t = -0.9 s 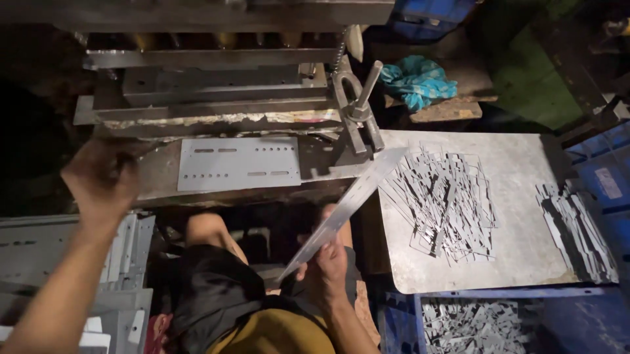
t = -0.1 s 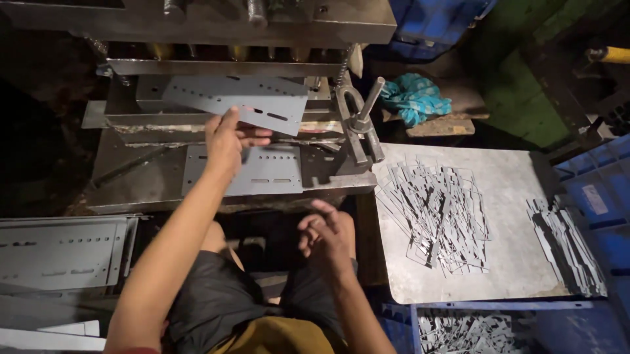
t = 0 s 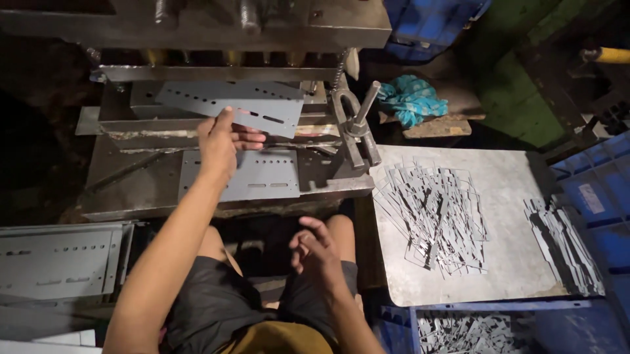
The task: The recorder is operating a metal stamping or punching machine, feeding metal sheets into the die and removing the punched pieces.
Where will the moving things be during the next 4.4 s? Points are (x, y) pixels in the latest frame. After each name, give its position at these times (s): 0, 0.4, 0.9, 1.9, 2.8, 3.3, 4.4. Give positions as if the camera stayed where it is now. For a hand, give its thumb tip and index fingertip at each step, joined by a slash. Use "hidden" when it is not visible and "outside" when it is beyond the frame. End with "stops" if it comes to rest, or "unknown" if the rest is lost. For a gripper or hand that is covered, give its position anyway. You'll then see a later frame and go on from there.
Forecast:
grey perforated metal sheet: (231, 105) (222, 112) (208, 129) (222, 102) (222, 102) (284, 222) (185, 117)
grey perforated metal sheet: (241, 174) (241, 174) (241, 174) (241, 174) (138, 167) (229, 79) (218, 80)
left hand: (226, 106)/(246, 115) (223, 121)/(238, 129) (187, 159)/(198, 130) (270, 180)/(272, 145) (126, 193)/(142, 188) (225, 95)/(242, 106) (159, 148)/(162, 119)
right hand: (307, 234)/(305, 219) (301, 251)/(298, 239) (297, 254)/(293, 244) (279, 262)/(277, 252) (249, 108)/(241, 110) (329, 228)/(320, 248) (297, 127)/(280, 135)

